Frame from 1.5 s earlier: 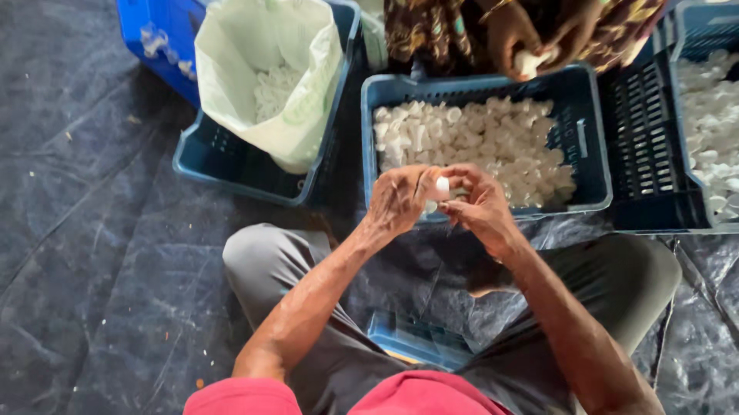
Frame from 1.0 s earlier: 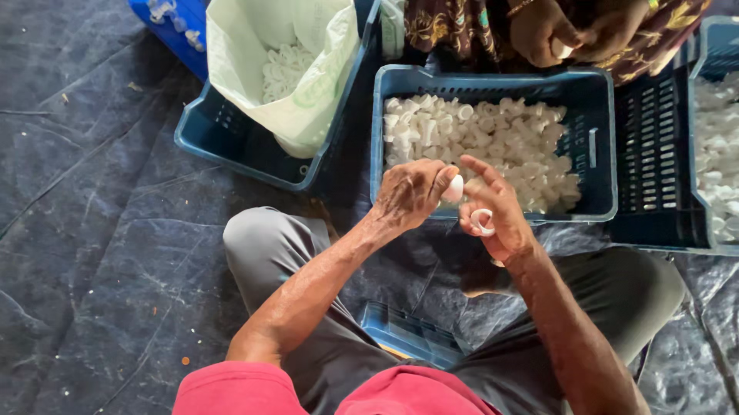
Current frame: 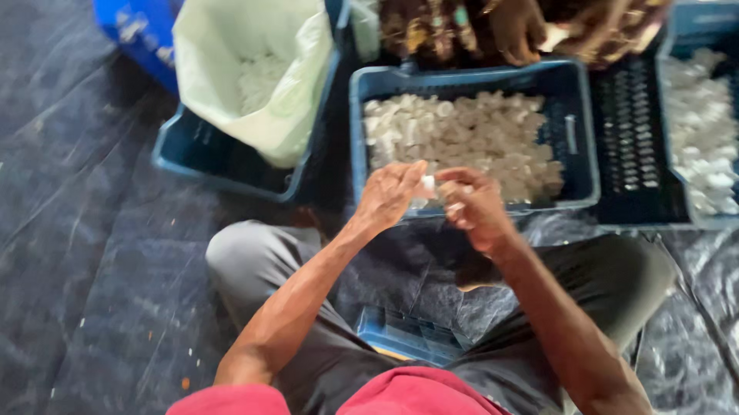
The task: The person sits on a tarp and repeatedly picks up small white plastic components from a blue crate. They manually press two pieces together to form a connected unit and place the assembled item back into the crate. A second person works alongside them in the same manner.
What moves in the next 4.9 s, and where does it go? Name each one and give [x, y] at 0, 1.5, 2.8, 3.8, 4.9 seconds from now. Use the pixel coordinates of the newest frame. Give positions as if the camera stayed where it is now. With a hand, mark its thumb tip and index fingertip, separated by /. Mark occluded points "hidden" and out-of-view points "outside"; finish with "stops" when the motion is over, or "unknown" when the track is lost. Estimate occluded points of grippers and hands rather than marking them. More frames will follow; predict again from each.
white plastic fitting: hidden hidden [429, 191] [429, 194] [410, 201]
left hand: [419, 169]/[421, 182] [361, 154]/[378, 158] [423, 164]/[412, 184] [422, 169]/[409, 185] [412, 166]/[406, 195]
right hand: [443, 187]/[437, 175] [437, 198]/[445, 173] [439, 186]/[429, 188] [438, 200]/[431, 190] [420, 214]/[418, 185]

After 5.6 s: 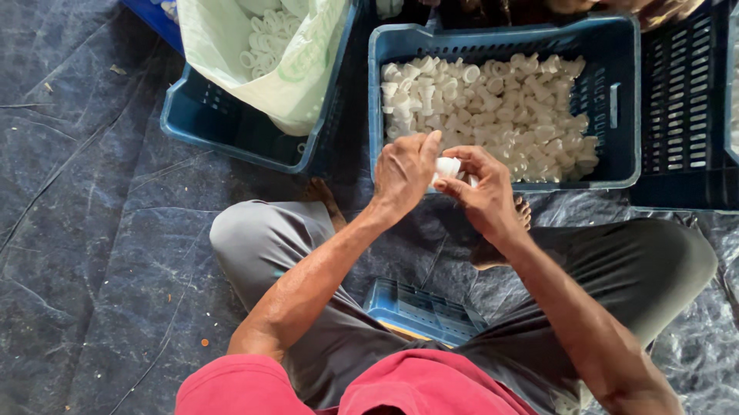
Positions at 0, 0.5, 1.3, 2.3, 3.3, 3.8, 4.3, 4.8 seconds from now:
white plastic ring: [471, 181] [478, 183] [653, 172] hidden hidden hidden hidden hidden
white plastic fitting: hidden hidden hidden hidden hidden [496, 134] [445, 128] [443, 155]
white plastic fitting: hidden hidden hidden hidden hidden [498, 161] [459, 169] [453, 194]
left hand: [436, 133]/[431, 148] [435, 134]/[430, 158] [427, 147]/[426, 130] [414, 142]/[410, 146] [372, 99]/[381, 111] [485, 146]/[485, 124] [430, 117]/[436, 115] [441, 127]/[431, 139]
right hand: [438, 182]/[446, 157] [480, 157]/[472, 155] [697, 140]/[671, 140] unknown

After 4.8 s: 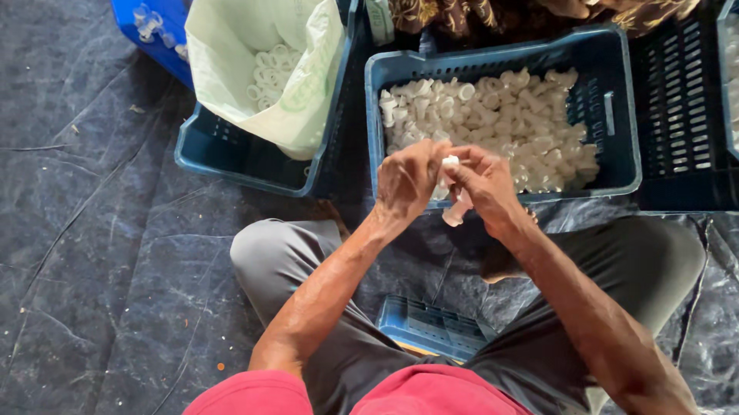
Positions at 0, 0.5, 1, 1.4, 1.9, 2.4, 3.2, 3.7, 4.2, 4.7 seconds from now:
white plastic fitting: [447, 171] [444, 165] [446, 171] [436, 175] [434, 173] [428, 169] [435, 223] hidden hidden hidden
white plastic fitting: [458, 207] [469, 209] [479, 210] [470, 200] [473, 206] [472, 214] [471, 175] [461, 159] stops
white plastic ring: hidden hidden hidden hidden hidden [457, 167] [522, 135] [506, 163] [491, 190] [501, 175]
left hand: [442, 144]/[434, 156] [438, 139]/[426, 158] [442, 143]/[426, 160] [431, 138]/[431, 167] [425, 133]/[426, 167] [419, 134]/[422, 161] [468, 185]/[459, 172] [451, 176]/[446, 161] [452, 179]/[444, 169] [449, 179]/[441, 169]
right hand: [449, 163]/[440, 161] [456, 168]/[449, 152] [462, 163]/[452, 151] [440, 190]/[438, 158] [448, 189]/[449, 149] [447, 182]/[452, 155] [536, 134]/[516, 119] [467, 166]/[458, 158] [471, 162]/[468, 162] [477, 173]/[477, 149]

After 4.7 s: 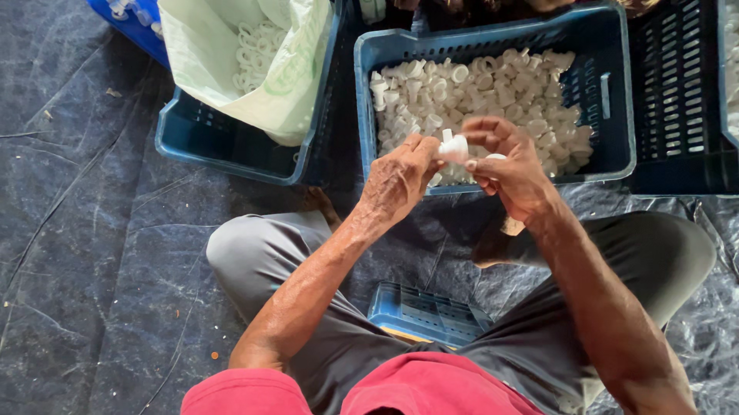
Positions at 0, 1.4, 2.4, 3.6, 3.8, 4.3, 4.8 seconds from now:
white plastic fitting: [451, 146] [452, 155] [453, 162] hidden hidden hidden hidden
white plastic ring: [494, 159] hidden [553, 137] [651, 181] [638, 171] [549, 135] [439, 170]
left hand: [442, 163]/[433, 153] [440, 169]/[434, 158] [452, 150]/[452, 158] [472, 155]/[479, 140] [457, 158]/[470, 144] [404, 123]/[399, 105] [418, 136]/[415, 116]
right hand: [470, 157]/[470, 132] [458, 150]/[451, 154] [575, 98]/[552, 112] [677, 150]/[672, 157] [643, 140]/[655, 143] [563, 106]/[552, 107] [430, 143]/[425, 127]

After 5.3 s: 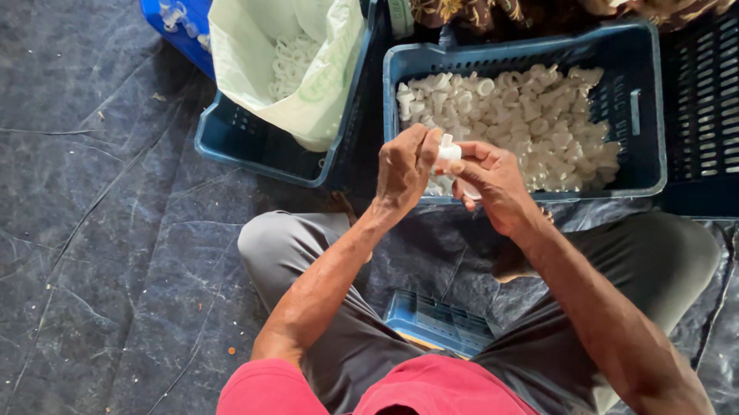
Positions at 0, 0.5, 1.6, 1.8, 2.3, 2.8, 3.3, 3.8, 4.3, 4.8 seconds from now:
white plastic ring: [469, 190] [479, 188] [482, 191] [477, 193] [486, 198] [484, 175] [502, 160] hidden hidden hidden
white plastic fitting: [446, 151] [450, 151] [455, 163] [453, 163] [455, 163] [434, 159] [453, 166] [458, 120] hidden hidden
white plastic ring: hidden hidden hidden hidden hidden [462, 160] [491, 145] hidden hidden hidden
left hand: [437, 133]/[428, 149] [439, 130]/[432, 148] [446, 140]/[431, 157] [447, 141]/[431, 157] [445, 139]/[430, 156] [422, 132]/[422, 155] [441, 148]/[447, 162] [441, 123]/[437, 125] [457, 163]/[452, 153] [425, 128]/[432, 129]
right hand: [454, 164]/[447, 148] [460, 170]/[464, 142] [474, 153]/[458, 156] [466, 157]/[455, 163] [469, 163]/[456, 148] [453, 174]/[461, 139] [503, 109]/[473, 121] [421, 47]/[421, 36] [582, 160]/[576, 154] [577, 153]/[570, 151]

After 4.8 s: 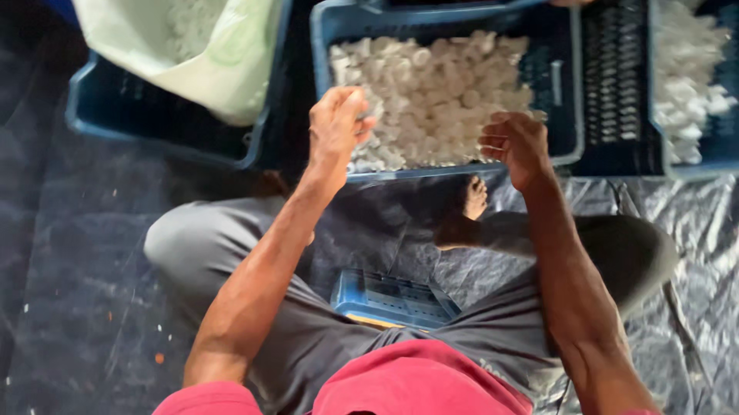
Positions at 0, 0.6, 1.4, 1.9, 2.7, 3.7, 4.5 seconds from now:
white plastic fitting: hidden hidden [436, 141] [406, 132] [399, 131] [338, 97] [361, 94]
left hand: [359, 97]/[365, 97] [292, 85]/[312, 83] [432, 124]/[421, 85] [399, 114]/[398, 103] [386, 103]/[382, 110] [335, 71]/[326, 79] [353, 75]/[359, 88]
right hand: [502, 122]/[496, 120] [375, 129]/[366, 95] [414, 154]/[429, 84] [417, 143]/[395, 126] [416, 134]/[406, 128] [338, 113]/[340, 83] [379, 99]/[369, 76]

